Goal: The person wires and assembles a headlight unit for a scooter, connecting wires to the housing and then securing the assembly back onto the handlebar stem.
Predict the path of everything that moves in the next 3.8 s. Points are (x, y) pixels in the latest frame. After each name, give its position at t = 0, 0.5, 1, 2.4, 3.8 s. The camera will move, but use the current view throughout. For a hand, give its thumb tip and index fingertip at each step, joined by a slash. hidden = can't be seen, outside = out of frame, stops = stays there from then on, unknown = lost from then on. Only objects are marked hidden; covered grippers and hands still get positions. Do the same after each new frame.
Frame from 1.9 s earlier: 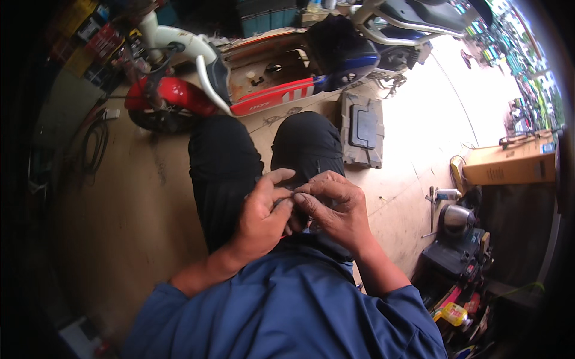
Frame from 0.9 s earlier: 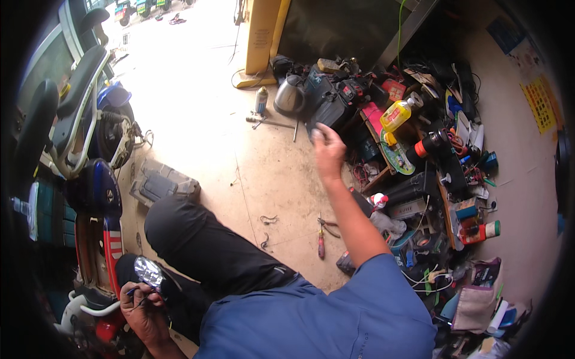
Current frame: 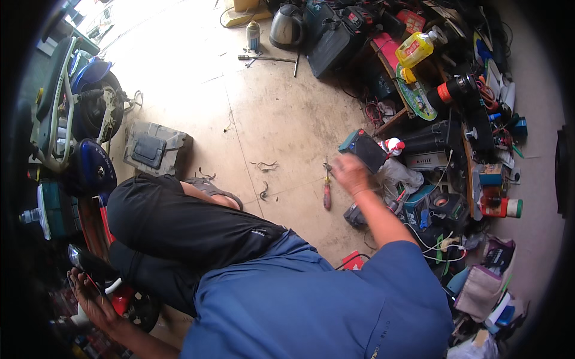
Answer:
black and chrome headlight unit with wires: (88, 263) (92, 272) (100, 306) (103, 306) (93, 312)
left hand: (75, 280)/(71, 269) (80, 289)/(74, 278) (95, 324)/(89, 317) (99, 319)/(99, 319) (95, 321)/(92, 317)
right hand: (337, 165)/(338, 161) (330, 190)/(338, 185) (258, 181)/(253, 171) (178, 177)/(173, 157) (103, 308)/(84, 292)

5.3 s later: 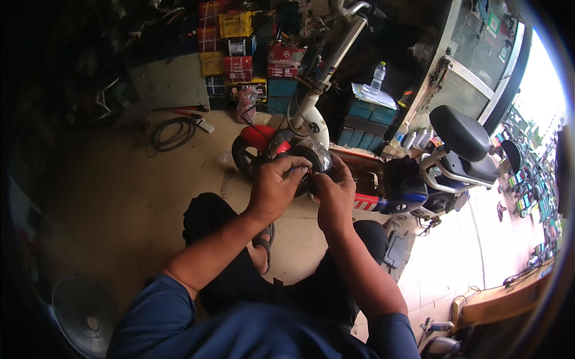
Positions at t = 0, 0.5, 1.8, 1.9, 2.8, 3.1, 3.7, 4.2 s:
black and chrome headlight unit with wires: (307, 160) (315, 138) (322, 110) (324, 108) (359, 237) (360, 261) (370, 290) (363, 292)
left hand: (304, 168)/(309, 164) (306, 150)/(309, 145) (316, 104)/(319, 104) (316, 103)/(318, 103) (329, 235)/(329, 235) (340, 247)/(338, 246) (347, 270)/(345, 271) (343, 293)/(343, 294)
right hand: (317, 174)/(328, 154) (320, 151)/(330, 134) (329, 94)/(327, 98) (335, 86)/(333, 89) (394, 297)/(396, 300) (329, 355)/outside outside (364, 325)/(367, 324)

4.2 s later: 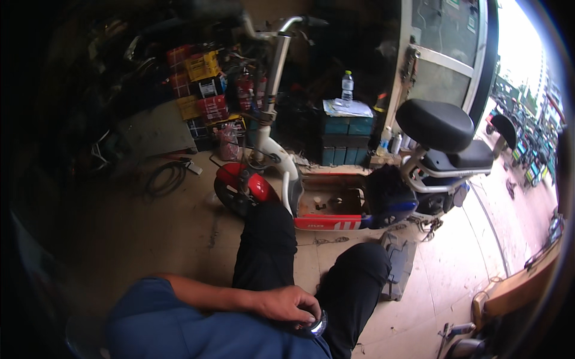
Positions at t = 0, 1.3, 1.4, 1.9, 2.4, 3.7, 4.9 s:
black and chrome headlight unit with wires: (310, 325) (251, 263) stops
dark-handled cutting pliers: hidden (303, 145) (303, 139) (284, 106) (284, 98) (284, 94) (302, 87)
left hand: (313, 321)/(316, 321) (249, 109)/(260, 104) (251, 109)/(259, 104) (263, 89)/(266, 95) (268, 92)/(268, 96) (284, 97)/(260, 101) (263, 84)/(268, 90)
right hand: (373, 342)/(377, 341) (294, 151)/(298, 139) (292, 147)/(297, 136) (287, 119)/(290, 106) (286, 106)/(293, 92) (287, 104)/(290, 95) (291, 95)/(295, 91)

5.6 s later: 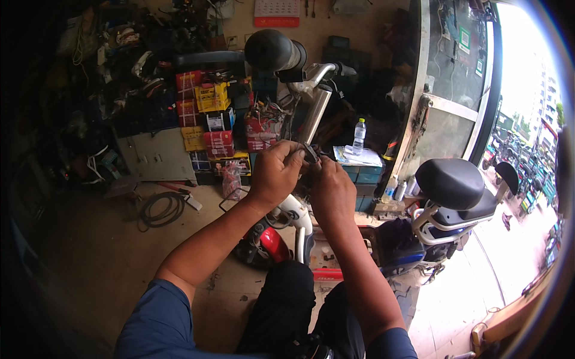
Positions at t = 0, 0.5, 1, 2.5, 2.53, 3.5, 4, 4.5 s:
black and chrome headlight unit with wires: (311, 347) (311, 347) (311, 347) (331, 335) (331, 335) (330, 343) (334, 348) (340, 353)
dark-handled cutting pliers: (313, 156) (312, 155) (344, 163) (339, 254) stops
left hand: (301, 152)/(304, 153) (309, 159)/(309, 156) (311, 163)/(295, 166) (307, 343)/(316, 331) (307, 343)/(316, 332) outside/(317, 340) (317, 357)/(323, 344) (308, 346)/(309, 343)
right hand: (317, 167)/(323, 162) (318, 167)/(325, 169) (331, 161)/(323, 176) (335, 352)/(335, 340) (333, 352)/(332, 340) (326, 347)/(326, 349) (327, 352)/(324, 349) (321, 346)/(318, 342)

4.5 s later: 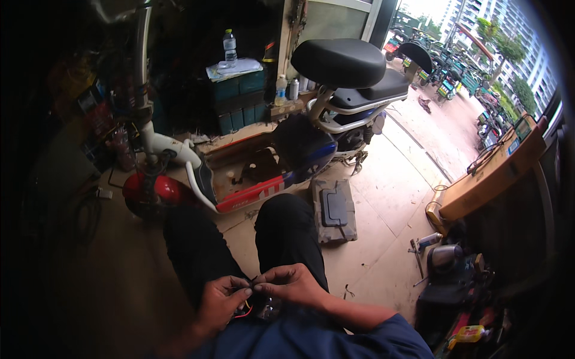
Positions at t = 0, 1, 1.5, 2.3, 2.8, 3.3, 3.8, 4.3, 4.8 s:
black and chrome headlight unit with wires: (259, 305) (234, 215) (172, 179) (133, 192) (111, 194) (105, 181) (109, 160) (105, 149) (113, 151)
yellowish tape roll: hidden hidden (265, 113) (231, 188) (218, 188) stops
left hand: (248, 291)/(248, 288) (201, 225)/(202, 229) (168, 199)/(165, 198) (151, 206)/(154, 202) (138, 193)/(141, 190) (119, 162)/(122, 160) (114, 137)/(117, 133) (130, 127)/(133, 106) (122, 128)/(109, 96)
right hand: (259, 287)/(255, 284) (375, 84)/(377, 79) (280, 120)/(280, 111) (233, 191)/(239, 190) (223, 153)/(228, 153) (151, 109)/(144, 102) (138, 120)/(134, 108) (134, 106)/(129, 108) (132, 114)/(132, 113)

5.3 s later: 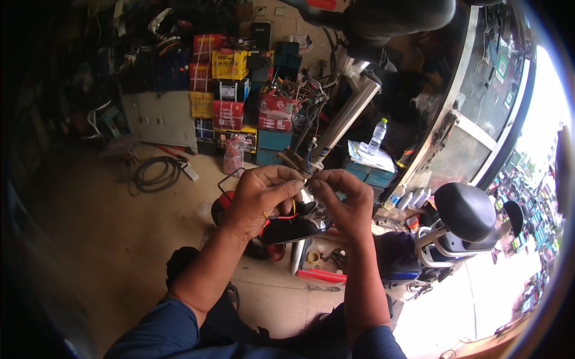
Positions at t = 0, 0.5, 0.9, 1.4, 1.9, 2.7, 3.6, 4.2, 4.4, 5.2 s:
black and chrome headlight unit with wires: (294, 224) (300, 220) (302, 221) (303, 221) (307, 221) (306, 223) (299, 222) (301, 223) (307, 225) (306, 225)
left hand: (298, 184)/(300, 180) (311, 184)/(312, 182) (317, 186)/(317, 182) (312, 182)/(314, 179) (312, 184)/(315, 184) (313, 186)/(315, 186) (309, 186)/(311, 185) (309, 185)/(310, 184) (318, 188)/(320, 186) (319, 189)/(322, 187)
right hand: (317, 183)/(319, 178) (328, 188)/(325, 184) (330, 195)/(326, 191) (327, 194)/(325, 186) (331, 180)/(329, 182) (323, 187)/(321, 192) (321, 188)/(323, 191) (327, 198)/(323, 185) (332, 196)/(330, 192) (331, 197)/(328, 184)

